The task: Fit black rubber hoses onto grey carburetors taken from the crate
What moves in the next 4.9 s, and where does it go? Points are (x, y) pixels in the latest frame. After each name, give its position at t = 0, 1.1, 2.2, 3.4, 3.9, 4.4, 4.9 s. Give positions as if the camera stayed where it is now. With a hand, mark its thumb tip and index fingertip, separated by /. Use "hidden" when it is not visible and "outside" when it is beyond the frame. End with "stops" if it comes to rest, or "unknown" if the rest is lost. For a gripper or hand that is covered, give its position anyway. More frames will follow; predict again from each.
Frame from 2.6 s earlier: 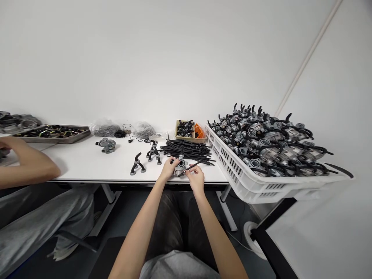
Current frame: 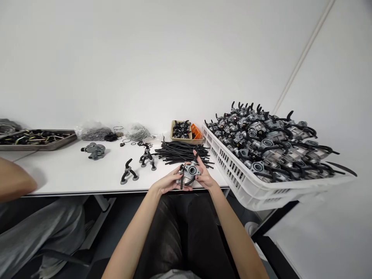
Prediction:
grey carburetor: (189, 173) hidden (180, 165) (181, 168) (178, 170) (175, 172) (176, 166)
black rubber hose: (182, 179) (180, 165) (186, 164) (187, 170) (180, 173) (174, 179) (179, 167)
right hand: (195, 178)/(194, 151) (188, 172)/(186, 170) (192, 171)/(189, 171) (188, 170)/(188, 160) (195, 162)/(191, 155) (177, 155)/(174, 154) (175, 175)/(184, 150)

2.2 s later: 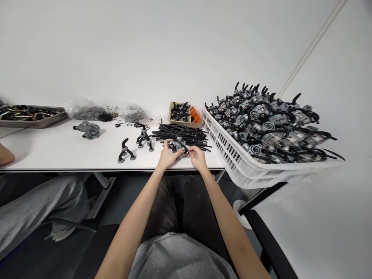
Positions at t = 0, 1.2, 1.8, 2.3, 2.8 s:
grey carburetor: (177, 146) (179, 149) (175, 151) (172, 153) (173, 147)
black rubber hose: (183, 146) (184, 151) (177, 154) (171, 160) (177, 148)
left hand: (183, 149)/(174, 142) (180, 146)/(174, 141) (170, 141)/(177, 140) (166, 141)/(178, 143) (167, 140)/(171, 137)
right hand: (189, 152)/(187, 152) (185, 151)/(185, 142) (193, 144)/(189, 137) (174, 135)/(172, 134) (172, 155)/(182, 131)

